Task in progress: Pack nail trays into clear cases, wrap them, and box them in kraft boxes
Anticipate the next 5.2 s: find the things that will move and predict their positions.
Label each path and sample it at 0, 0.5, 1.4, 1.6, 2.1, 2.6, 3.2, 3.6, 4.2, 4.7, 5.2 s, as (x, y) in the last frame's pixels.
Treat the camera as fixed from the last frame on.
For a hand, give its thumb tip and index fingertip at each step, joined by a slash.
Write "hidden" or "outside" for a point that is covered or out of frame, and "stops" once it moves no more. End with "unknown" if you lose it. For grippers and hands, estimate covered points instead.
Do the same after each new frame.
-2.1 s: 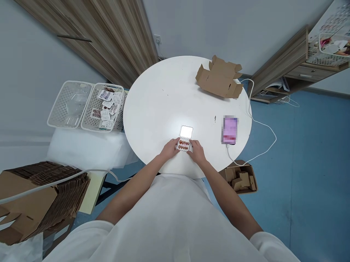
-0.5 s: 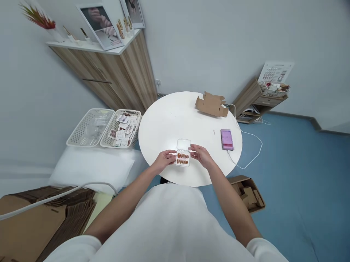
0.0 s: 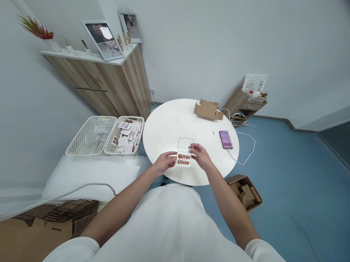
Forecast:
clear case with red nails: (184, 159) (182, 159) (186, 154) (188, 154) (188, 155) (173, 158) (152, 145) (151, 140) stops
left hand: (177, 158)/(177, 154) (175, 159)/(175, 155) (182, 157)/(180, 154) (184, 159)/(182, 161) (186, 162)/(179, 151) (173, 166)/(168, 152) (152, 150)/(148, 142) (153, 147)/(146, 138) (155, 149)/(145, 140) (159, 164)/(155, 159) (138, 187)/(134, 183)
right hand: (192, 150)/(191, 146) (189, 158)/(188, 156) (191, 157)/(190, 156) (193, 157)/(192, 155) (193, 157)/(192, 153) (180, 165)/(178, 150) (156, 150)/(158, 140) (155, 146)/(157, 135) (154, 148)/(161, 135) (176, 159)/(175, 153) (154, 171)/(151, 167)

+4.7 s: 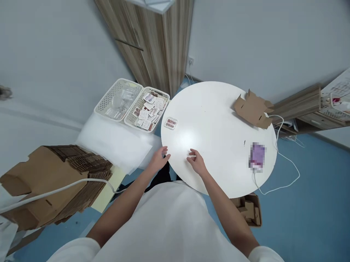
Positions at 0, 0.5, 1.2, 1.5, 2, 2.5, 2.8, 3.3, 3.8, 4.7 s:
white foam wrapping sheet: (115, 142) (115, 142) (115, 142) (115, 142) (115, 142) (111, 140) (109, 141) (116, 145) (177, 147) (212, 148)
left hand: (169, 155)/(167, 148) (143, 171)/(141, 164) (122, 162)/(121, 156) (126, 154)/(120, 145) (127, 151)/(124, 145) (125, 157)/(120, 150) (120, 166)/(117, 159) (121, 159)/(116, 155) (165, 155)/(164, 144) (196, 155)/(194, 144)
right hand: (188, 158)/(190, 150) (162, 163)/(161, 156) (129, 152)/(134, 144) (124, 148)/(123, 143) (129, 143)/(124, 136) (127, 137)/(126, 136) (123, 139)/(125, 140) (135, 139)/(131, 130) (192, 168)/(191, 159) (223, 170)/(222, 163)

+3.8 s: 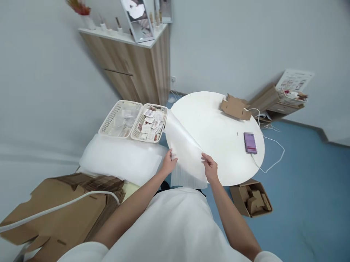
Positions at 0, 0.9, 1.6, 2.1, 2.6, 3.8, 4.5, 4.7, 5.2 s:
clear case with red nails: (173, 131) (173, 131) (173, 131) (173, 131) (173, 131) (177, 140) (207, 158) (206, 159) (204, 163)
white foam wrapping sheet: (185, 149) (212, 145) stops
left hand: (176, 158)/(173, 149) (202, 153)/(198, 145) (209, 160)/(209, 152) (208, 158)/(208, 150) (179, 140)/(176, 132) (174, 139)/(173, 134) (210, 157)/(211, 152) (210, 159)/(213, 154) (210, 170)/(210, 166)
right hand: (204, 161)/(202, 155) (228, 160)/(225, 155) (224, 160)/(221, 152) (223, 158)/(222, 150) (204, 151)/(200, 146) (182, 142)/(182, 136) (223, 163)/(219, 155) (222, 163)/(219, 156) (220, 172)/(219, 168)

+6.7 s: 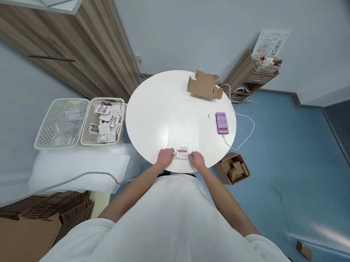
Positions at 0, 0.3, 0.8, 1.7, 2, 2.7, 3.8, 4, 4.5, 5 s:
clear case with red nails: (182, 152) (182, 152) (181, 152) (182, 158) (182, 154) (183, 153) (181, 158) (181, 161) (181, 150) (182, 148)
white foam wrapping sheet: (183, 136) (183, 137) (183, 138) (182, 143) (183, 141) (182, 138) (181, 142) (181, 145) (181, 140) (180, 140)
left hand: (174, 154)/(174, 153) (173, 154)/(174, 150) (175, 157)/(178, 158) (181, 162)/(181, 160) (182, 157)/(181, 153) (176, 149)/(177, 147) (178, 165)/(179, 156) (179, 166)/(180, 159) (176, 150)/(175, 147) (167, 150)/(167, 153)
right hand: (190, 155)/(191, 160) (192, 156)/(191, 156) (190, 158)/(186, 159) (187, 162)/(186, 159) (188, 155)/(187, 154) (189, 149)/(188, 147) (186, 168)/(184, 158) (186, 168)/(184, 159) (186, 149)/(186, 144) (192, 145)/(192, 140)

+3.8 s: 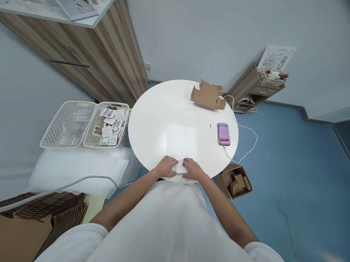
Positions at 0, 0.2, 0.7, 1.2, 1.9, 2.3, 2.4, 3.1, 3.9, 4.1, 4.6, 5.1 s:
clear case with red nails: (180, 167) (180, 170) (181, 157) (182, 157) (181, 163) (182, 154) (181, 152) (183, 150) (180, 150) stops
left hand: (176, 174)/(178, 165) (177, 176)/(178, 168) (175, 159)/(175, 155) (166, 158)/(166, 160) (175, 168)/(177, 160) (176, 151)/(175, 153) (172, 150)/(171, 150) (176, 161)/(182, 152) (176, 163)/(181, 152) (179, 165)/(184, 155) (183, 168)/(187, 156) (181, 169)/(181, 157)
right hand: (184, 178)/(183, 167) (184, 178)/(183, 169) (185, 158)/(186, 153) (192, 154)/(193, 150) (185, 169)/(184, 161) (187, 153)/(186, 153) (188, 150)/(188, 149) (191, 154)/(200, 149) (189, 152)/(191, 149) (193, 153)/(194, 150) (188, 155)/(186, 151) (186, 159)/(185, 150)

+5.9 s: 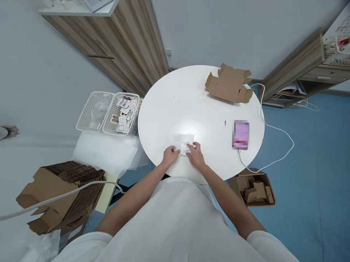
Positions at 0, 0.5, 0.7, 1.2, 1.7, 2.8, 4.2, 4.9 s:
clear case with red nails: (185, 149) (187, 149) (187, 149) (185, 150) (186, 150) (183, 153) (186, 147) (160, 132)
white foam wrapping sheet: (184, 146) (187, 144) (187, 144) (185, 145) (185, 145) (184, 151) (186, 147) (160, 132)
left hand: (179, 151)/(176, 153) (188, 150)/(187, 150) (187, 153)/(189, 150) (182, 157)/(186, 151) (187, 155)/(189, 146) (184, 158)/(185, 153) (181, 150)/(180, 147) (155, 139)/(154, 133)
right hand: (188, 154)/(187, 145) (188, 153)/(187, 144) (190, 151)/(187, 145) (190, 147)/(189, 145) (189, 158)/(186, 149) (186, 157)/(186, 154) (190, 153)/(192, 149) (165, 138)/(167, 136)

